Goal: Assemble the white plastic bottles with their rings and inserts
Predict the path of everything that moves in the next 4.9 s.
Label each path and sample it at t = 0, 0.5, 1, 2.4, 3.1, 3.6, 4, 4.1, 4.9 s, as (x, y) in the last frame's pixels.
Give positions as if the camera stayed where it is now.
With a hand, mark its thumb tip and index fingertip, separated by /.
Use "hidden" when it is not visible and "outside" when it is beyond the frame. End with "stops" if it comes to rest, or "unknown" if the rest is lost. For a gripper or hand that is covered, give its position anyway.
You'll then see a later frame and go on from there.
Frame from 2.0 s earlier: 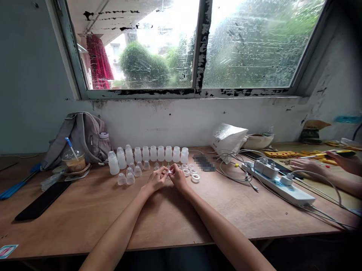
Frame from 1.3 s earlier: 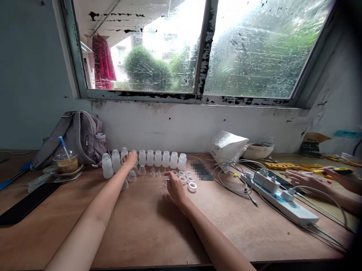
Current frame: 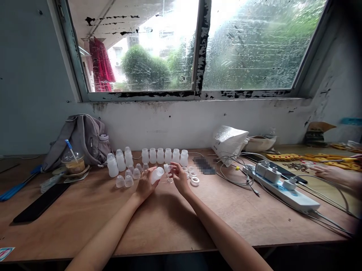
white plastic bottle: (156, 175) (156, 175) (155, 174) (159, 181) (161, 191) (162, 195) (165, 191) (164, 189) (168, 174)
white ring with clear teat: (167, 169) (163, 172) (161, 173) (163, 175) (166, 179) (166, 182) (166, 181) (166, 179) (157, 173)
left hand: (158, 179)/(157, 167) (154, 179)/(158, 168) (152, 179)/(157, 169) (165, 185)/(162, 174) (164, 180)/(170, 187) (169, 190)/(171, 192) (172, 192)/(170, 182) (171, 186)/(167, 178) (131, 181)/(129, 176)
right hand: (172, 169)/(170, 164) (168, 172)/(168, 169) (168, 172)/(168, 170) (166, 173)/(165, 171) (166, 172)/(160, 171) (164, 173)/(162, 171) (163, 174)/(165, 173) (164, 173)/(165, 171) (172, 167)/(171, 169)

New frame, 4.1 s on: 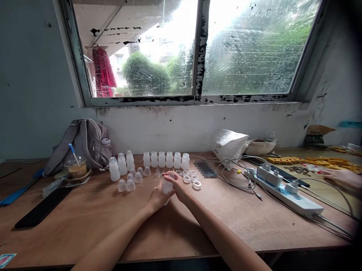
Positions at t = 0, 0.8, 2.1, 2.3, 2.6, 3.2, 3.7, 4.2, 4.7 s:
white plastic bottle: (167, 193) (170, 178) (176, 181) (176, 182) (170, 178) (146, 153) (140, 159) stops
white ring with clear teat: (168, 183) (159, 176) (167, 183) (167, 183) (161, 175) (144, 145) (142, 148) (140, 151) (138, 154)
clear dome cap: (131, 185) (131, 185) (161, 183) (161, 184) (156, 174) (142, 141) (141, 144) (139, 147) (138, 151)
left hand: (173, 190)/(169, 182) (133, 185)/(131, 180) (166, 188)/(164, 179) (167, 189)/(165, 181) (160, 172)/(159, 168) (144, 143)/(144, 140) (140, 152)/(141, 149) (143, 150)/(143, 148) (160, 170)/(158, 172)
right hand: (166, 177)/(167, 175) (174, 171)/(173, 173) (183, 173)/(180, 175) (184, 174)/(180, 176) (178, 171)/(175, 176) (175, 173)/(175, 172) (174, 174)/(174, 173) (181, 171)/(179, 171) (186, 176)/(186, 173)

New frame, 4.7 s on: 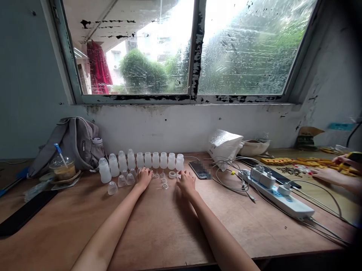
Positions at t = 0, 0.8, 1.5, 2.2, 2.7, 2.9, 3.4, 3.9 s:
white screw ring: hidden (161, 178) (154, 186) (156, 184) (158, 185) (158, 185) (151, 187) (153, 192)
clear silicone teat: (151, 175) (145, 179) (149, 187) (154, 185) (157, 186) (156, 186) (152, 187) (156, 191)
left hand: (153, 171)/(151, 173) (146, 177)/(149, 176) (150, 182)/(151, 183) (152, 188)/(156, 184) (157, 189)/(159, 184) (155, 187)/(156, 183) (147, 186)/(153, 182) (140, 169)/(141, 162)
right hand: (179, 177)/(179, 175) (162, 181)/(164, 175) (155, 190)/(154, 183) (161, 185)/(160, 182) (163, 184)/(161, 180) (160, 186)/(159, 179) (156, 185)/(155, 186) (159, 187)/(159, 190)

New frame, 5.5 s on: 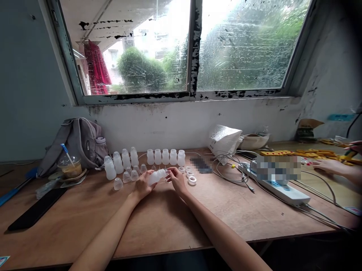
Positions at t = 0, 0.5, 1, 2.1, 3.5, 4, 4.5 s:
white plastic bottle: (154, 178) (154, 179) (155, 181) (159, 185) (155, 179) (167, 172) (172, 171)
clear dome cap: (134, 175) (134, 175) (134, 175) (134, 175) (134, 175) (142, 174) (151, 173)
white screw ring: (162, 174) (161, 176) (162, 178) (162, 175) (149, 168) (157, 168) (162, 172)
clear silicone teat: (166, 172) (165, 174) (165, 177) (164, 171) (146, 163) (152, 166) (157, 172)
left hand: (156, 183)/(155, 171) (155, 184)/(155, 174) (157, 186)/(158, 175) (164, 182)/(161, 177) (155, 174)/(150, 171) (140, 175)/(140, 167) (150, 176)/(151, 169)
right hand: (169, 170)/(168, 170) (168, 171)/(168, 174) (166, 171)/(171, 178) (165, 173)/(162, 170) (159, 181)/(157, 176) (169, 170)/(169, 168) (175, 168)/(176, 163)

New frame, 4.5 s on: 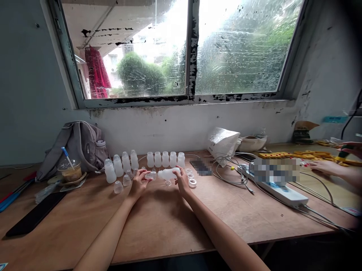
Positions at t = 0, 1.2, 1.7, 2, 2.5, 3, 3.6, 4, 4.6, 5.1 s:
white plastic bottle: (173, 174) (172, 181) (172, 182) (170, 179) (162, 179) (143, 154) (144, 159) stops
clear dome cap: (152, 175) (159, 184) (160, 185) (156, 177) (151, 168) (141, 144) (141, 148) stops
white screw ring: (162, 175) (163, 183) (164, 183) (160, 177) (154, 171) (141, 147) (142, 151) stops
white screw ring: (174, 172) (174, 172) (174, 172) (174, 172) (174, 172) (174, 172) (174, 172) (174, 173) (174, 174) (159, 176)
clear silicone teat: (158, 175) (160, 184) (160, 185) (157, 177) (152, 169) hidden hidden hidden hidden hidden
clear silicone teat: hidden (154, 170) (154, 170) (154, 170) (154, 170) (154, 170) (154, 170) (154, 170) (155, 175) (151, 180)
left hand: (151, 178)/(151, 172) (158, 189)/(160, 183) (160, 190)/(162, 184) (157, 181)/(156, 173) (151, 164)/(150, 163) (143, 146)/(142, 143) (143, 151)/(143, 147) (153, 164)/(153, 163) (156, 177)/(156, 176) (152, 177)/(154, 177)
right hand: (175, 171)/(176, 165) (179, 172)/(176, 175) (179, 172)/(177, 177) (177, 172)/(174, 176) (167, 175)/(165, 180) (168, 175)/(166, 178) (168, 175)/(165, 178) (174, 173)/(171, 174) (176, 177)/(174, 174) (163, 180)/(161, 176)

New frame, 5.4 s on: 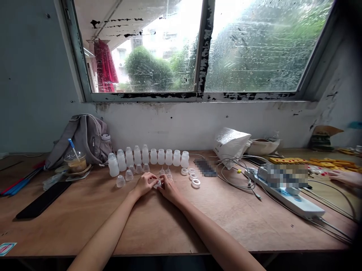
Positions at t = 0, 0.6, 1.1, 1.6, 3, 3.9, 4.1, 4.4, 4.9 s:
white plastic bottle: (153, 157) (153, 157) (153, 157) (153, 157) (153, 157) (153, 181) (154, 177) (156, 179) (156, 181)
white screw ring: (158, 183) (160, 180) (163, 180) (163, 181) (164, 175) (166, 171) (165, 171) (165, 175) (164, 178)
clear silicone teat: (156, 183) (159, 181) (162, 181) (161, 181) (167, 175) (169, 172) (168, 172) (169, 174) (168, 178)
left hand: (157, 180)/(157, 180) (158, 175)/(161, 176) (161, 182)/(163, 179) (161, 183)/(164, 180) (151, 160)/(152, 153) (158, 177)/(155, 168) (158, 183)/(154, 168) (155, 184)/(157, 172) (156, 185)/(159, 174)
right hand: (160, 188)/(159, 179) (163, 180)/(162, 179) (164, 181)/(164, 180) (165, 182)/(164, 180) (169, 174)/(168, 176) (171, 170)/(171, 171) (172, 170)/(171, 170) (170, 172)/(170, 172) (169, 172)/(172, 181)

